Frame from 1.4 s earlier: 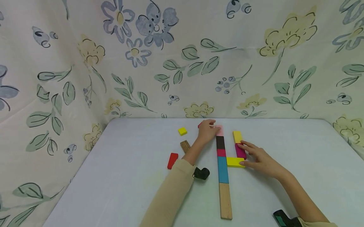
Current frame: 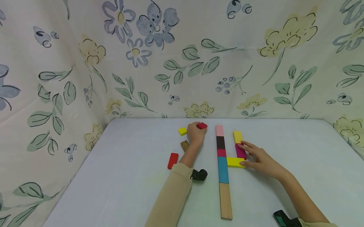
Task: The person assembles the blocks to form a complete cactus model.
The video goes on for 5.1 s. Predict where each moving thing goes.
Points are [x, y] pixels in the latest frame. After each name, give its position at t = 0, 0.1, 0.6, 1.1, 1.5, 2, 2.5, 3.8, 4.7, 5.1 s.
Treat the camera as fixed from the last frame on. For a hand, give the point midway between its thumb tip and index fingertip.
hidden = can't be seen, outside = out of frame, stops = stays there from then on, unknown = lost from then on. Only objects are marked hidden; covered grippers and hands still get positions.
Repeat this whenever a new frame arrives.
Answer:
small crimson square block: [202, 126] [202, 126] [204, 125] [208, 122] [211, 120] [213, 120] [214, 120] [219, 122] stops
left hand: [203, 125] [203, 125] [205, 124] [209, 122] [212, 120] [214, 119] [214, 120] stops

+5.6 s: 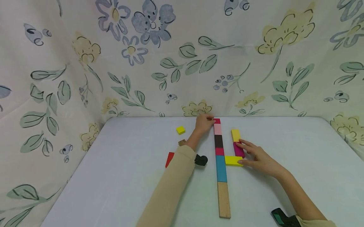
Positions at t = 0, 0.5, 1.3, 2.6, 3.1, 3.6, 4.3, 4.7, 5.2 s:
brown wooden block: [183, 143] [183, 143] [183, 143] [185, 147] [184, 148] [184, 149] [186, 147] [191, 143] [201, 140]
left hand: [214, 119] [214, 119] [202, 115] [187, 146] [185, 148] [184, 150] [186, 148] [192, 145] [202, 142]

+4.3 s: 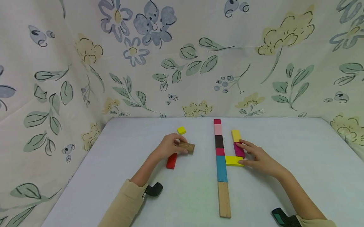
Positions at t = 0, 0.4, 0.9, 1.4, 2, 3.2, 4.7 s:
brown wooden block: [187, 147] [192, 143] [201, 141] [207, 143] stops
left hand: [187, 148] [192, 145] [202, 142] [208, 144] [209, 145] [209, 145] [178, 152]

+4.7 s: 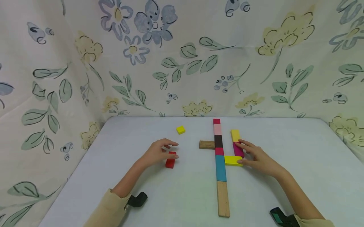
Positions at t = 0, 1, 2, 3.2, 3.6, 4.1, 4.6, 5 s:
red rectangular block: [171, 160] [171, 159] [183, 146] [198, 129] [199, 130] [199, 132] stops
left hand: [177, 152] [171, 160] [182, 146] [198, 130] stops

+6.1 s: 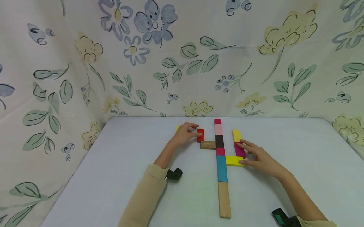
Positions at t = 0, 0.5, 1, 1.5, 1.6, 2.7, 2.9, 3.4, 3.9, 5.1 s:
small yellow square block: [178, 128] [178, 128] [178, 128] [181, 129] [181, 129] [184, 128] [185, 128] [185, 125] [191, 120] [199, 124]
left hand: [200, 131] [191, 124] [183, 126] [180, 130] [180, 130] [183, 129] [184, 129] [185, 126] [191, 120] [198, 123]

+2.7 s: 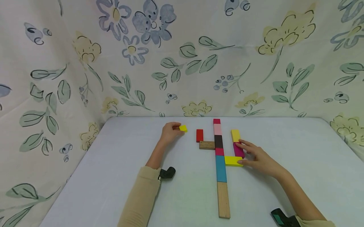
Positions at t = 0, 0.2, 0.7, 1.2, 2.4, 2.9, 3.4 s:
small yellow square block: [183, 128] [184, 128] [184, 125] [190, 121] [198, 124] stops
left hand: [182, 129] [183, 129] [184, 126] [190, 120] [197, 123] stops

